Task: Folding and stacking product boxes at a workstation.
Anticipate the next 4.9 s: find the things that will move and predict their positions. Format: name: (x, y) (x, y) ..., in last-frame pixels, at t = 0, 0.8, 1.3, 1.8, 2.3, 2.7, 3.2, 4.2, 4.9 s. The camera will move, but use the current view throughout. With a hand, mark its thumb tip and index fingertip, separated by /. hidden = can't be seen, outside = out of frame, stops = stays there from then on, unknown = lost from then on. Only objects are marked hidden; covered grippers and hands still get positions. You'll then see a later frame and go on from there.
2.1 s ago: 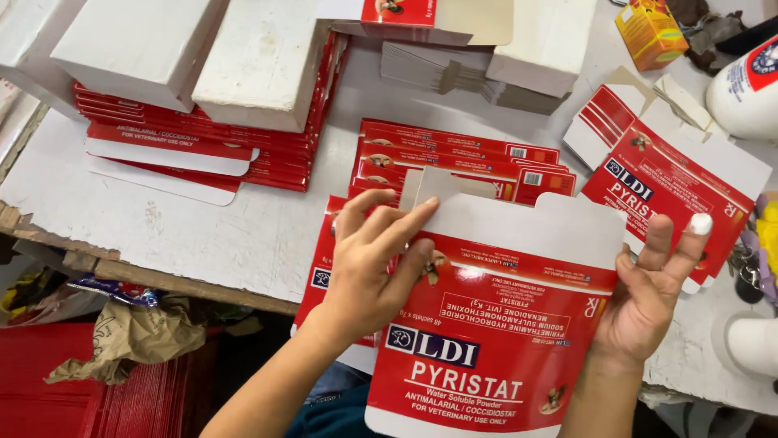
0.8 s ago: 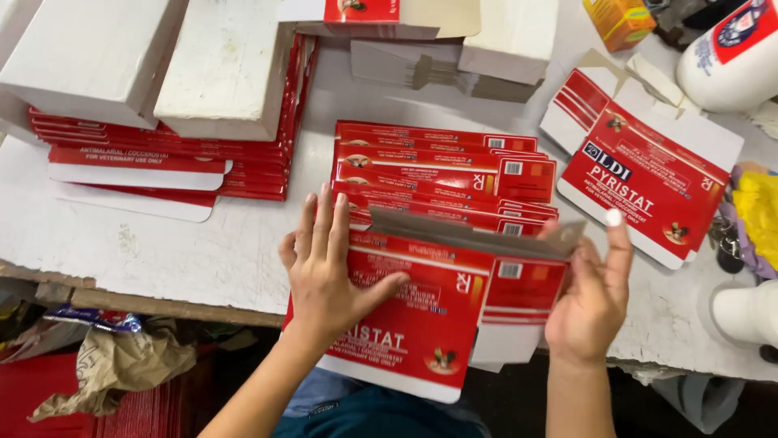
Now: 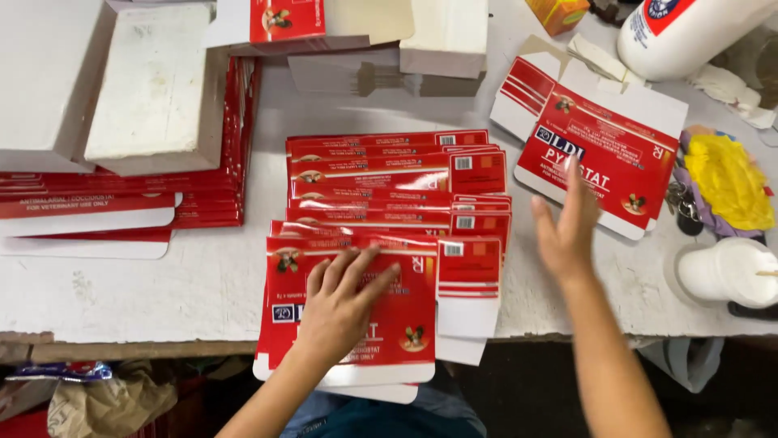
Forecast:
red Pyristat carton: (596, 148) (624, 140) (464, 290) (478, 327) (470, 330) (447, 343) (396, 330) (392, 294) (404, 298)
left hand: (376, 293)/(392, 262) (372, 280)/(387, 251) (356, 261)/(356, 239) (336, 244)/(331, 232) (331, 237)/(332, 227) (289, 240)/(309, 240) (305, 270)/(307, 261) (365, 294)/(303, 237) (364, 292)/(296, 243)
right hand: (525, 203)/(573, 156) (662, 198)/(699, 176) (575, 261)/(617, 206) (579, 332)/(572, 211) (591, 310)/(546, 206) (551, 289)/(551, 181) (517, 242)/(517, 206) (489, 255)/(508, 213) (344, 259)/(321, 228)

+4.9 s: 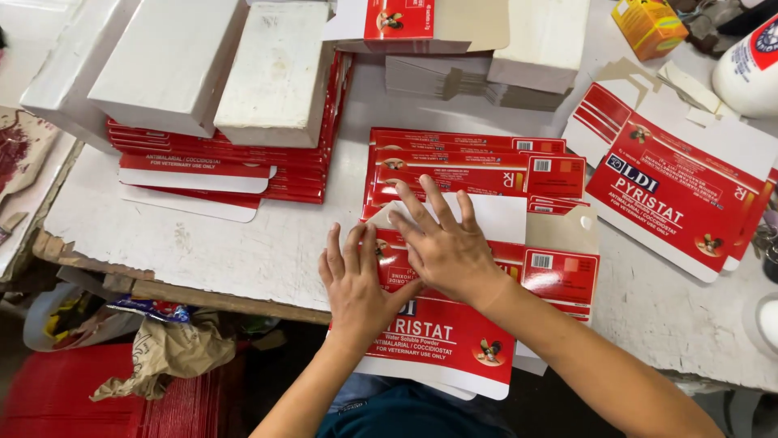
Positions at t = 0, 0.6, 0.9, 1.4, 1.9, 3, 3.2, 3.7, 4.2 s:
red Pyristat carton: (459, 296) (450, 303) (504, 321) (431, 307) (438, 312) (436, 298) stops
left hand: (422, 284)/(367, 227) (406, 269)/(373, 223) (433, 247)/(438, 220) (363, 231)/(364, 230) (430, 277)/(382, 212) (427, 266)/(394, 205) (443, 285)/(430, 226) stops
right hand: (408, 249)/(392, 216) (568, 243)/(664, 199) (625, 259)/(704, 212) (495, 212)/(513, 168) (491, 282)/(491, 261) (542, 237)/(595, 206) (586, 248)/(608, 210) (705, 382)/(759, 377) (681, 405)/(715, 378)

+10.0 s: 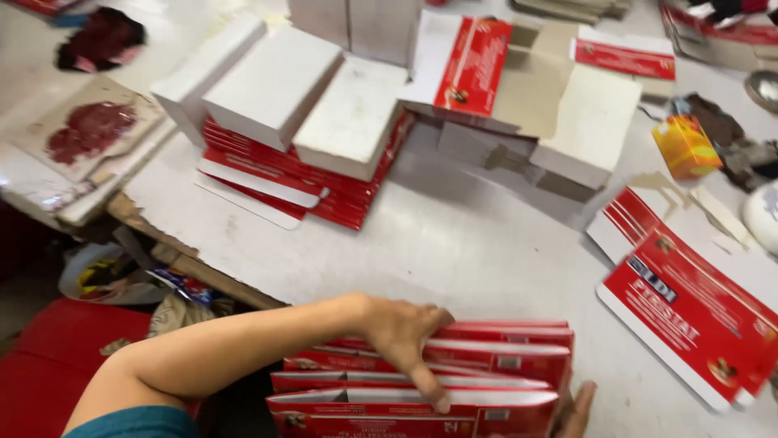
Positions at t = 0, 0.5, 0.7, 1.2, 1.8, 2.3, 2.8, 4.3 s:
stack of folded red cartons: (438, 380) (442, 378) (438, 361) (483, 257) (504, 227) (535, 246) (534, 242) (507, 272)
left hand: (439, 406)/(436, 329) (423, 414)/(453, 312) (409, 389)/(419, 342) (413, 333)/(436, 292) (455, 327)/(412, 217) (466, 339)/(423, 219) (478, 357)/(420, 224) (373, 230)/(401, 193)

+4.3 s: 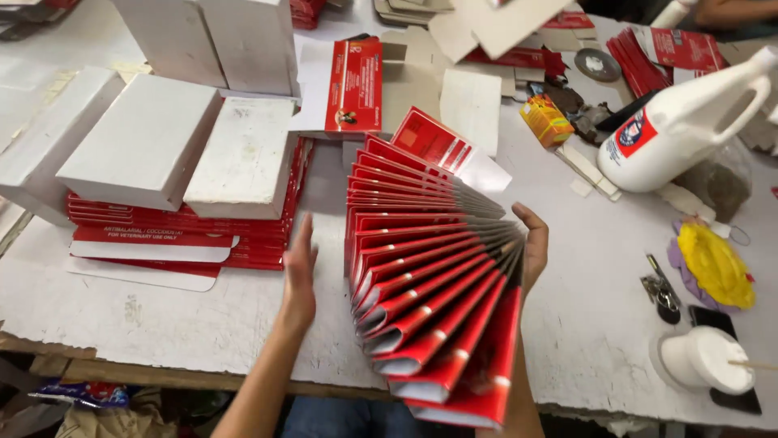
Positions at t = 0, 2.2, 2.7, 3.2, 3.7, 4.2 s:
stack of folded red cartons: (432, 268) (458, 325) (500, 332) (525, 348) (417, 279) (404, 292)
left hand: (292, 264)/(313, 216) (441, 369)/(364, 303) (436, 369)/(387, 268) (457, 384)/(447, 306) (401, 308)/(445, 204) (384, 345)/(434, 225)
right hand: (510, 222)/(518, 208) outside unknown

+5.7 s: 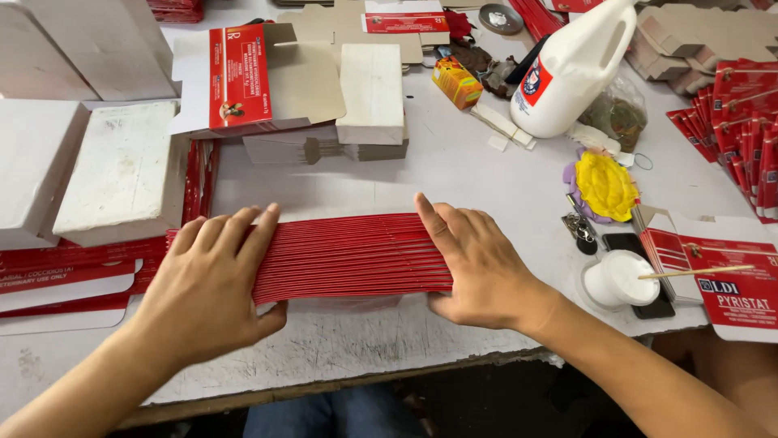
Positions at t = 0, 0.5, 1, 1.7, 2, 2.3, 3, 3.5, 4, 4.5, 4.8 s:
stack of folded red cartons: (340, 258) (343, 270) (344, 287) (347, 288) (354, 284) (350, 290) (347, 293) (372, 312) (395, 316) (398, 329) (388, 333)
left hand: (283, 306)/(268, 204) (305, 315)/(263, 249) (224, 365)/(212, 240) (230, 390)/(159, 236) (248, 376)/(201, 248) (242, 366)/(248, 285) (253, 356)/(225, 261) (259, 374)/(236, 280) (285, 406)/(221, 264) (296, 420)/(222, 289) (296, 412)/(211, 289)
right hand: (435, 297)/(421, 195) (422, 300)/(424, 208) (476, 326)/(496, 205) (473, 339)/(494, 206) (464, 322)/(497, 200) (457, 322)/(516, 201) (463, 327)/(497, 217) (481, 344)/(523, 229) (556, 259)/(510, 252) (557, 287)/(524, 257) (525, 309)/(544, 261)

